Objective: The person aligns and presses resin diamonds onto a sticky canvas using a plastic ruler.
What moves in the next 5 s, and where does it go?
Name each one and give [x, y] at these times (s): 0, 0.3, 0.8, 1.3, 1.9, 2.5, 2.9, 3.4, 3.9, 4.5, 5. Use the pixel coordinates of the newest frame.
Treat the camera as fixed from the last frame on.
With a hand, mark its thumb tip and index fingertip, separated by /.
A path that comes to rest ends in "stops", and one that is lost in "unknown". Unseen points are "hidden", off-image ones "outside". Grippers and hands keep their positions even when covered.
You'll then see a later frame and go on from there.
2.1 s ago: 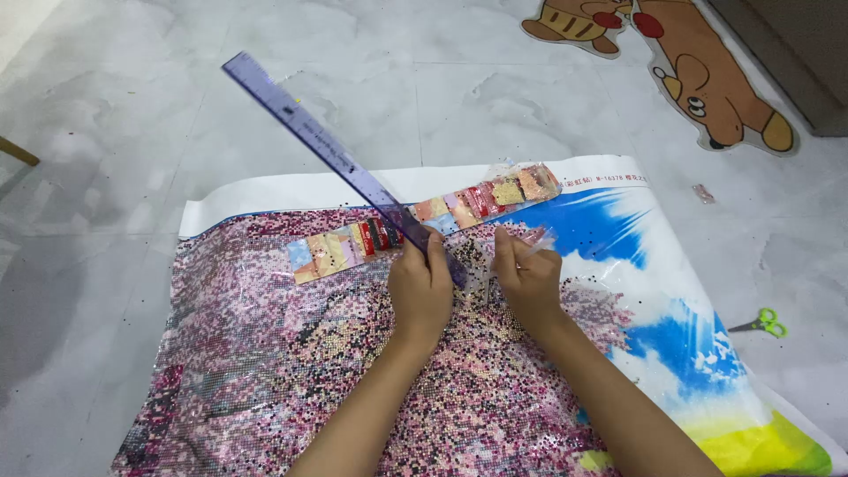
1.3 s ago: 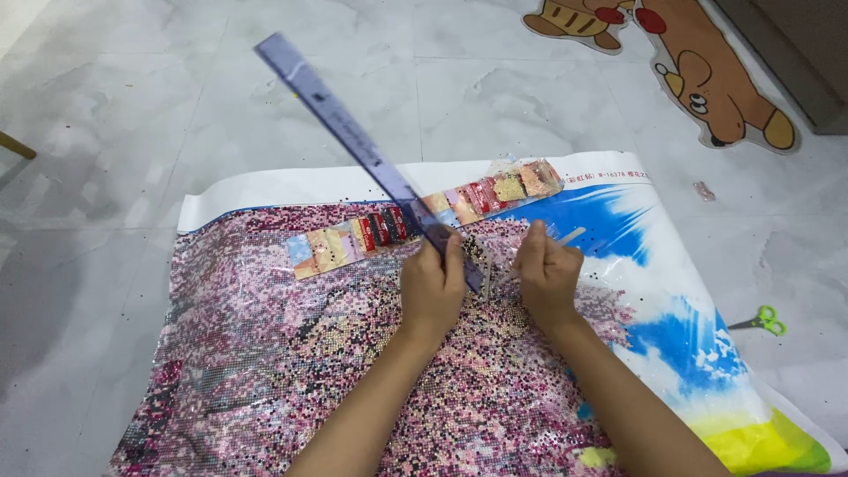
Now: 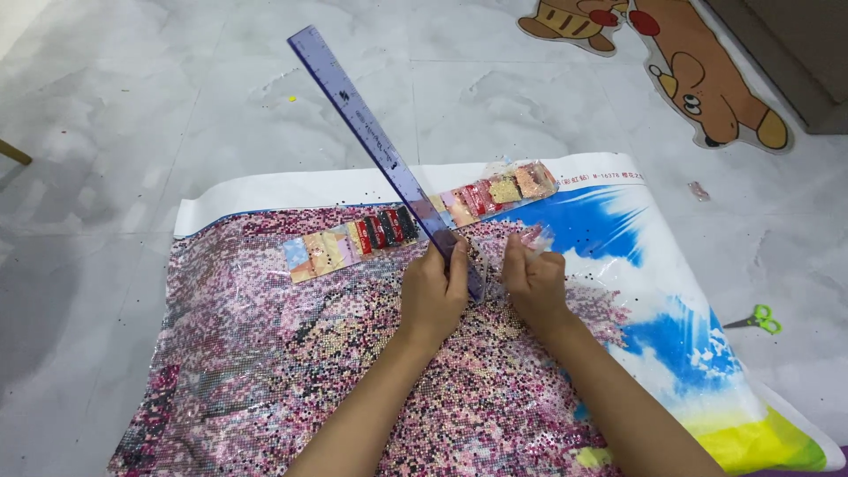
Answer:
translucent purple plastic ruler: [391, 162] [355, 170] [345, 174] [295, 205] [306, 201] stops
thin white applicator pen: [519, 256] [519, 256] [516, 254] [535, 238] [512, 236] stops
left hand: [463, 250]/[473, 255] [443, 241]/[453, 246] [438, 238]/[449, 244] [411, 229]/[422, 228] stops
right hand: [509, 241]/[506, 286] [503, 241]/[509, 285] [495, 240]/[505, 283] [491, 219]/[488, 249] [497, 214]/[499, 261] [500, 218]/[499, 262] [498, 216]/[496, 263] [496, 218]/[495, 262] [503, 216]/[496, 259] [493, 221]/[493, 264] [492, 223]/[488, 263]

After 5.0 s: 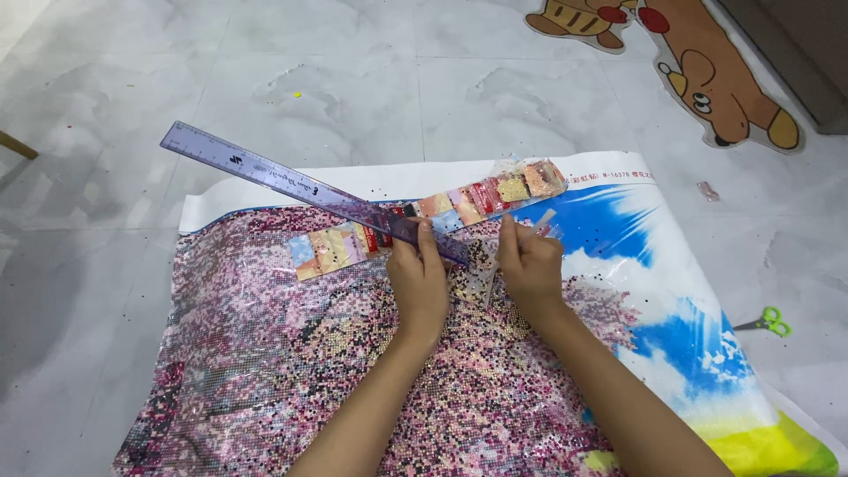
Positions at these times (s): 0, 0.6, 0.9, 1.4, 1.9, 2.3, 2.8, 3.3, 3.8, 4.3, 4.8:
translucent purple plastic ruler: [317, 193] [336, 182] [422, 164] [445, 160] [458, 165] [458, 164] [328, 183] [326, 197] [331, 197] [333, 193] [353, 177]
thin white applicator pen: [525, 241] [564, 236] [576, 256] [554, 267] [534, 284] [545, 275] [581, 259] [519, 246] [524, 246] [545, 238] [523, 248]
left hand: [423, 227]/[433, 231] [450, 237]/[459, 240] [497, 262]/[500, 264] [498, 268]/[498, 269] [502, 271]/[498, 271] [501, 271]/[499, 272] [438, 233]/[452, 242] [419, 230]/[431, 235] [417, 230]/[432, 233] [423, 232]/[439, 237] [439, 236]/[450, 243]
right hand: [501, 223]/[496, 263] [560, 210]/[538, 244] [564, 231]/[536, 275] [537, 241]/[524, 288] [503, 271]/[518, 307] [523, 256]/[518, 297] [561, 239]/[534, 280] [492, 230]/[491, 272] [504, 229]/[495, 269] [527, 220]/[506, 264] [503, 231]/[495, 272]

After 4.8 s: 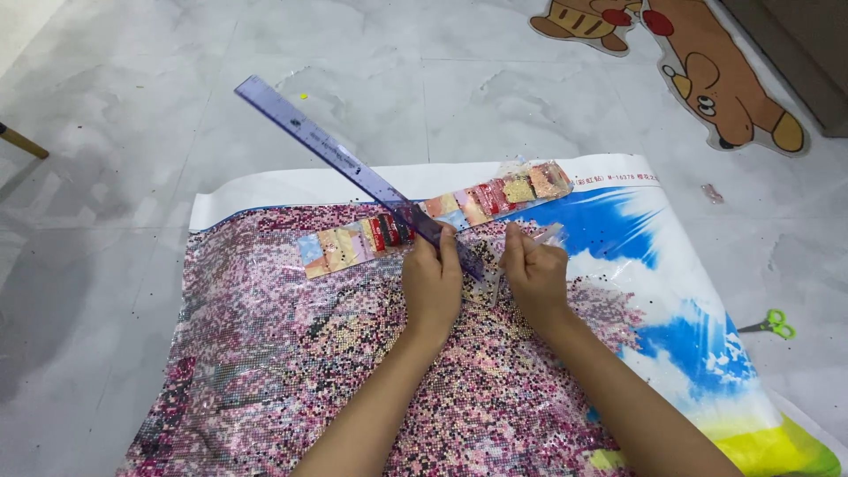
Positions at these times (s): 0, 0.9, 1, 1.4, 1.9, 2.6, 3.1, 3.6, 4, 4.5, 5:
translucent purple plastic ruler: [362, 176] [377, 170] [384, 171] [447, 165] [466, 167] [464, 168] [465, 171] [465, 169] [344, 201] [348, 197] [355, 190]
thin white applicator pen: [529, 248] [567, 236] [577, 236] [560, 264] [539, 275] [552, 271] [528, 278] [530, 276] [569, 240] [525, 254] [572, 239]
left hand: [446, 235]/[456, 242] [454, 235]/[463, 245] [467, 239]/[475, 249] [502, 262]/[503, 266] [508, 272]/[507, 273] [509, 272]/[506, 274] [511, 273]/[501, 278] [510, 272]/[503, 275] [428, 232]/[444, 237] [432, 231]/[446, 237] [441, 232]/[457, 238]
right hand: [509, 230]/[501, 271] [556, 218]/[526, 254] [564, 214]/[532, 257] [541, 243]/[527, 288] [518, 258]/[520, 299] [533, 255]/[523, 297] [506, 267]/[517, 304] [507, 265]/[516, 299] [543, 223]/[521, 254] [495, 241]/[502, 282] [543, 225]/[530, 269]

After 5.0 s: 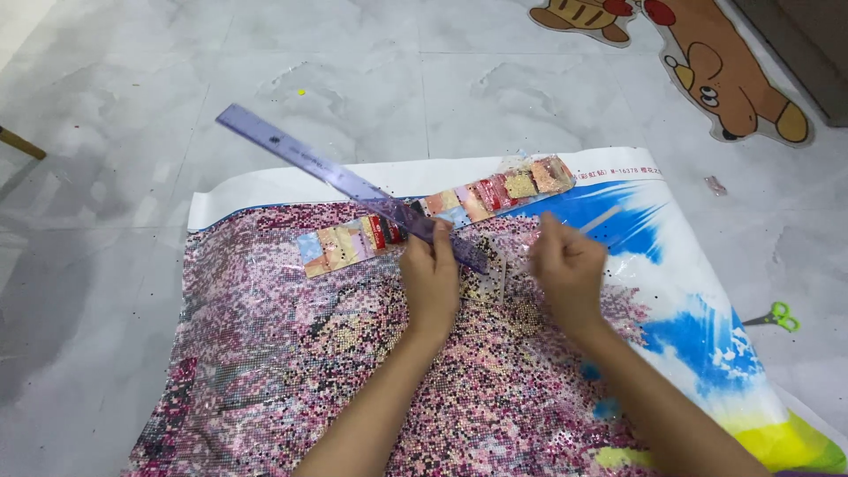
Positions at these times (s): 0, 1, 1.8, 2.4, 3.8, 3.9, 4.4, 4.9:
translucent purple plastic ruler: [354, 187] [458, 167] [456, 166] [458, 167] [348, 186] [349, 194] [363, 189] [361, 186]
thin white applicator pen: [575, 235] [539, 277] [565, 260] [541, 270] [604, 233] [585, 228] [526, 249] [536, 248]
left hand: [442, 229]/[458, 234] [508, 267]/[509, 269] [510, 267]/[508, 270] [506, 267]/[508, 267] [440, 224]/[456, 234] [428, 221]/[446, 230] [438, 228]/[455, 235] [438, 226]/[454, 233]
right hand: [545, 220]/[532, 265] [515, 261]/[527, 298] [536, 246]/[530, 286] [519, 258]/[528, 295] [588, 218]/[553, 252] [558, 208]/[537, 234] [493, 231]/[502, 271] [513, 228]/[518, 274]

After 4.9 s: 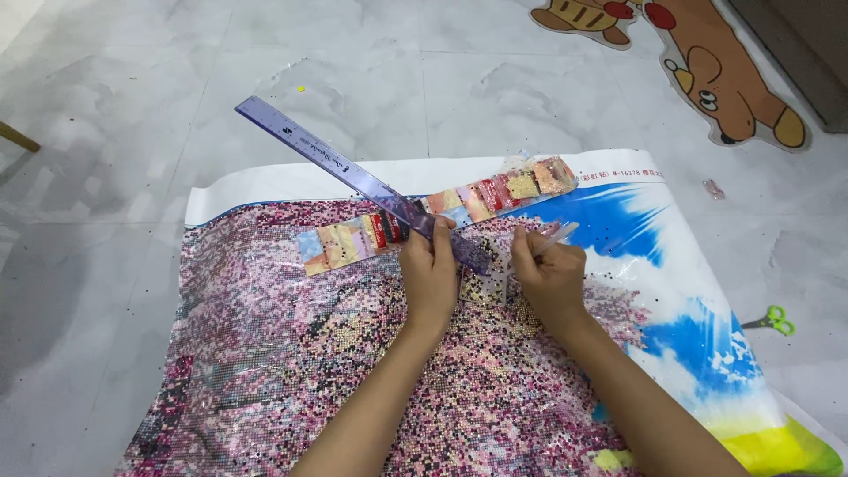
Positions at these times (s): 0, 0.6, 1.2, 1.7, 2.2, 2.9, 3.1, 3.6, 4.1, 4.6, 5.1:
translucent purple plastic ruler: [364, 184] [365, 182] [366, 182] [368, 182] [369, 183] [369, 182] [356, 172] [383, 147] [385, 150] [384, 150] [426, 162]
thin white applicator pen: [539, 249] [541, 250] [535, 250] [548, 246] [531, 257] [552, 247] [584, 237] [538, 244] [536, 244] [546, 242] [569, 258]
left hand: [441, 226]/[457, 233] [441, 227]/[457, 235] [440, 226]/[458, 235] [442, 226]/[460, 235] [441, 226]/[459, 234] [444, 228]/[460, 237] [448, 226]/[461, 234] [468, 235]/[465, 237] [467, 238]/[466, 240] [468, 237]/[467, 241] [508, 259]/[506, 259]
right hand: [516, 229]/[521, 275] [518, 230]/[523, 276] [506, 234]/[513, 274] [517, 232]/[513, 273] [502, 241]/[513, 279] [522, 231]/[514, 272] [553, 220]/[537, 261] [504, 235]/[512, 267] [509, 230]/[514, 271] [516, 229]/[511, 268] [541, 245]/[530, 285]

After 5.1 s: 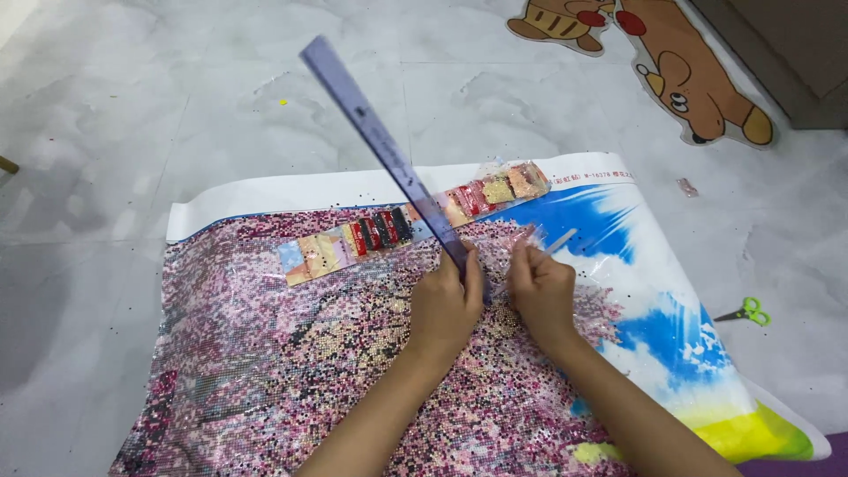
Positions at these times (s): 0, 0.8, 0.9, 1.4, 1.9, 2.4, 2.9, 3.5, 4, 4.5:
translucent purple plastic ruler: [399, 170] [431, 171] [430, 172] [431, 172] [427, 169] [323, 214] [328, 208] [364, 176] [328, 186] [320, 167]
thin white applicator pen: [542, 257] [512, 260] [509, 260] [508, 262] [517, 256] [532, 280] [516, 267] [541, 283] [500, 281] [543, 311]
left hand: [481, 261]/[480, 261] [487, 266]/[481, 266] [486, 266]/[478, 265] [488, 267]/[482, 270] [489, 265]/[484, 268] [402, 231]/[419, 235] [407, 231]/[424, 240] [414, 225]/[436, 248] [396, 224]/[418, 233] [388, 224]/[414, 236]
right hand: [514, 245]/[506, 285] [492, 250]/[502, 284] [487, 253]/[498, 284] [485, 257]/[494, 285] [494, 255]/[499, 286] [487, 281]/[486, 236] [480, 303]/[500, 225] [493, 256]/[491, 253] [461, 307]/[475, 237] [488, 284]/[496, 277]

